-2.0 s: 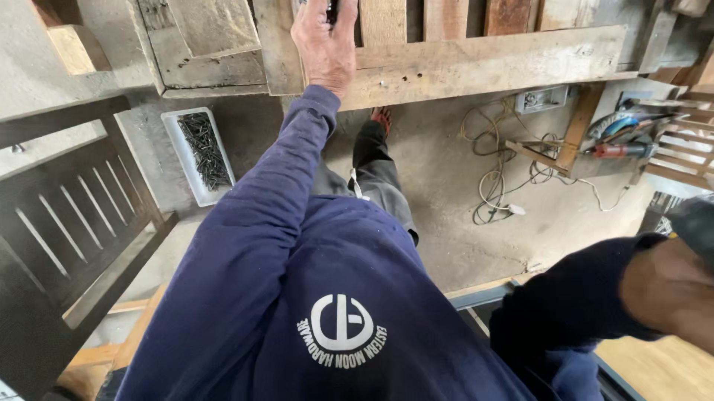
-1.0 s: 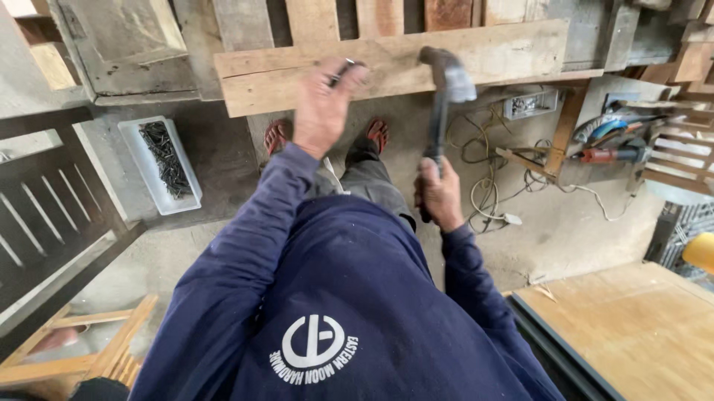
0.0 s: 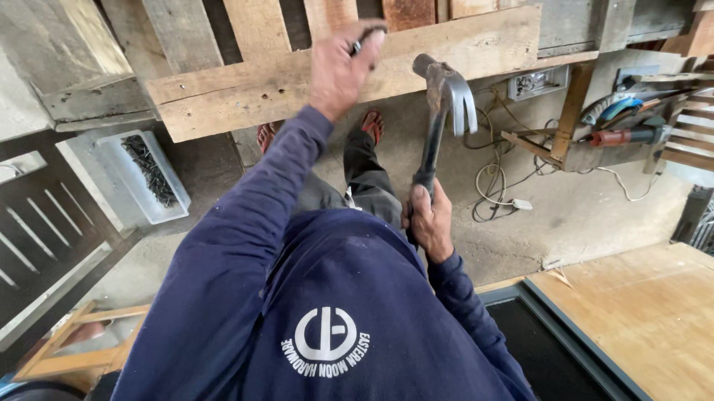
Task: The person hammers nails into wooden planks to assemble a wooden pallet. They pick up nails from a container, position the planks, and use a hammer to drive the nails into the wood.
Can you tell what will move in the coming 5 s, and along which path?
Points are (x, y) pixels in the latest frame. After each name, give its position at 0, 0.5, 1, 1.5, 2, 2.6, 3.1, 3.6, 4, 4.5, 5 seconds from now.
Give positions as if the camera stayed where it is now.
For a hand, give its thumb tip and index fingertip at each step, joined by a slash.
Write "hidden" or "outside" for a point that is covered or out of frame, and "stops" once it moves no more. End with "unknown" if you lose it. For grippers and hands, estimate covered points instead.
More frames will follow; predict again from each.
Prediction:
claw hammer with black grip: (436, 128) (434, 133) (490, 166) (694, 344) outside (536, 163) (413, 116) (402, 116) (402, 123) (400, 105) (418, 94)
bunch of dark nails: (359, 43) (367, 58) (378, 78) (327, 23) (315, 18) (305, 0) (299, 78) (309, 72) (327, 77) (244, 42) (247, 38)
left hand: (382, 45)/(384, 34) (390, 58)/(388, 52) (398, 74)/(397, 64) (346, 20)/(353, 13) (324, 2)/(318, 18) outside (288, 44)/(291, 46) (336, 65)/(333, 56) (344, 74)/(338, 65) (244, 11)/(247, 16) (241, 11)/(256, 28)
right hand: (416, 182)/(411, 187) (421, 192)/(416, 196) (443, 212)/(436, 205) (583, 322)/(543, 244) (504, 221)/(484, 190) (417, 182)/(412, 183) (411, 174)/(411, 179) (399, 169)/(402, 174) (402, 181)/(404, 184) (432, 179)/(426, 168) (464, 150)/(465, 140)

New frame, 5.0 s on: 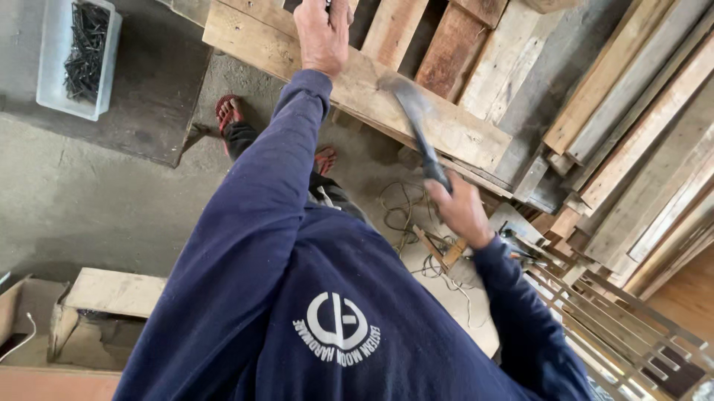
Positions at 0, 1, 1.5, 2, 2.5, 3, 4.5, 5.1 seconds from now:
claw hammer with black grip: (419, 136) (423, 135) (398, 137) (423, 59) (440, 33) (440, 33) (431, 41) (419, 41)
bunch of dark nails: (328, 6) hidden hidden hidden hidden hidden (420, 14) (497, 30)
short plank with reddish ends: (480, 9) (480, 9) (480, 9) outside outside outside outside outside
left hand: outside/(339, 6) outside outside outside outside outside outside outside
right hand: (444, 188)/(443, 183) (442, 170)/(435, 174) (421, 174)/(422, 174) (472, 69)/(487, 58) outside outside (459, 78)/(470, 49) (456, 78)/(469, 49)

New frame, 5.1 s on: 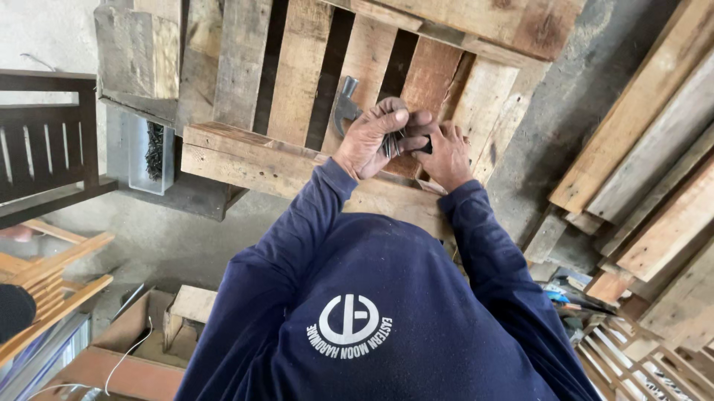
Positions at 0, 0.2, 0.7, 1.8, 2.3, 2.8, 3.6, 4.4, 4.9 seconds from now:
claw hammer with black grip: (374, 126) (371, 123) (410, 131) (436, 100) (436, 100) (407, 119) (559, 105) (700, 65) outside
bunch of dark nails: (392, 144) (397, 138) (415, 83) hidden outside outside (567, 6) hidden hidden
short plank with reddish ends: (418, 6) (418, 6) (418, 6) outside outside outside stops
left hand: (400, 111)/(404, 111) (408, 105)/(412, 110) (417, 60)/(425, 74) outside outside outside/(572, 4) (579, 17)/(571, 9) (576, 1)/(565, 6) outside
right hand: (416, 155)/(426, 127) (415, 149)/(424, 124) (420, 150)/(431, 127) (566, 13)/(580, 12) (570, 32)/(599, 19) (450, 154)/(454, 134) (518, 153)/(520, 156) (614, 126)/(591, 122) outside

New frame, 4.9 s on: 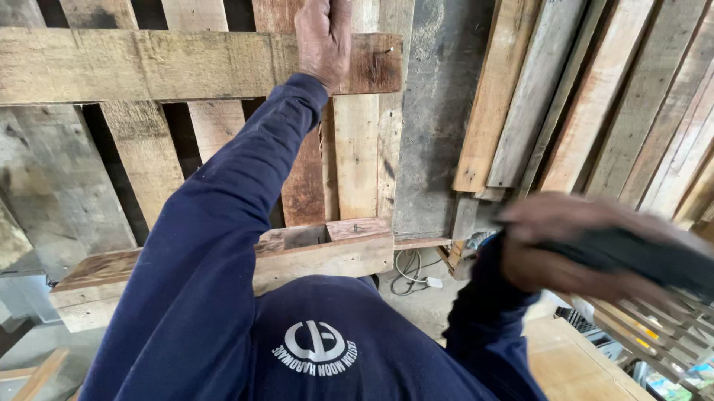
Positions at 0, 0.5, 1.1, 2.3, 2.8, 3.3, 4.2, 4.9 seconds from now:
claw hammer with black grip: (669, 265) (681, 285) (465, 138) (621, 260) (665, 278) (619, 284) (657, 260) (419, 137)
bunch of dark nails: hidden hidden hidden (265, 28) (247, 15) (248, 25) hidden (276, 12)
left hand: outside/(338, 15) (335, 3)/(342, 16) (345, 27)/(349, 25) (272, 8)/(269, 7) (258, 11)/outside (255, 18)/(254, 2) (295, 21)/(292, 30) (281, 8)/(279, 2)
right hand: (576, 228)/(562, 200) (630, 273)/(636, 227) (404, 176)/(405, 170) (481, 211)/(465, 191) (538, 214)/(512, 194) (547, 285)/(516, 230) (458, 177)/(448, 172) (420, 170)/(410, 183)

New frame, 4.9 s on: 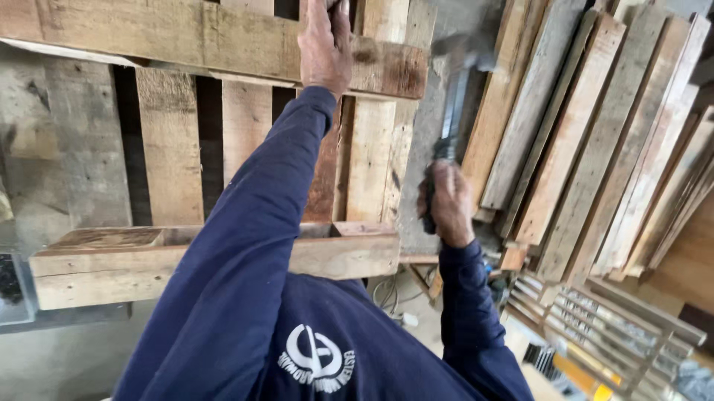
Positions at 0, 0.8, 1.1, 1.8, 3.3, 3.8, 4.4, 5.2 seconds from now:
claw hammer with black grip: (450, 123) (281, 90) (127, 48) (88, 37) outside outside (108, 63) (171, 107)
bunch of dark nails: (332, 6) (52, 34) outside hidden hidden outside outside (32, 33)
left hand: (338, 2)/outside (79, 18)/(86, 18) outside outside outside outside outside (59, 29)/(65, 28)
right hand: (446, 155)/(433, 170) (267, 155)/(266, 168) (105, 133)/(123, 126) (86, 109)/(118, 120) (58, 53)/(59, 90) (58, 100)/(97, 114) (113, 148)/(138, 144) (166, 167)/(182, 172)

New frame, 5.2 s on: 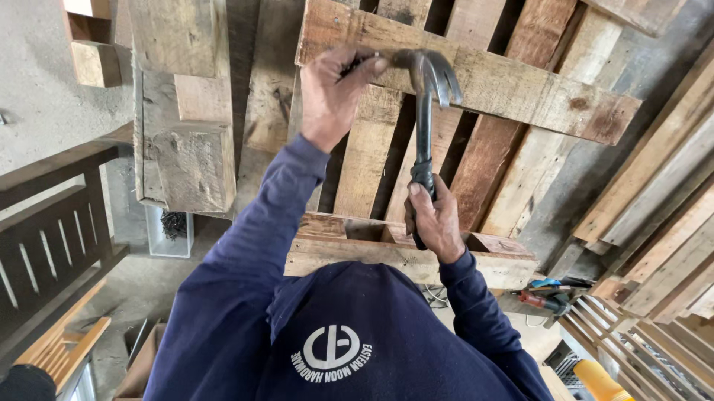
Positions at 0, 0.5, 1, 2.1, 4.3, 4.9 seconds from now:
claw hammer with black grip: (424, 134) (463, 131) (542, 128) (496, 148) (664, 251) (511, 161)
bunch of dark nails: (353, 65) (361, 58) hidden hidden (500, 2) (475, 56)
left hand: (378, 67)/(375, 61) (382, 56)/(378, 51) outside outside (513, 1)/outside (507, 63)/(497, 58)
right hand: (414, 186)/(411, 187) (455, 203)/(446, 184) (510, 188)/(483, 187) (454, 209)/(449, 194) (635, 254)/(605, 232) (498, 199)/(482, 202)

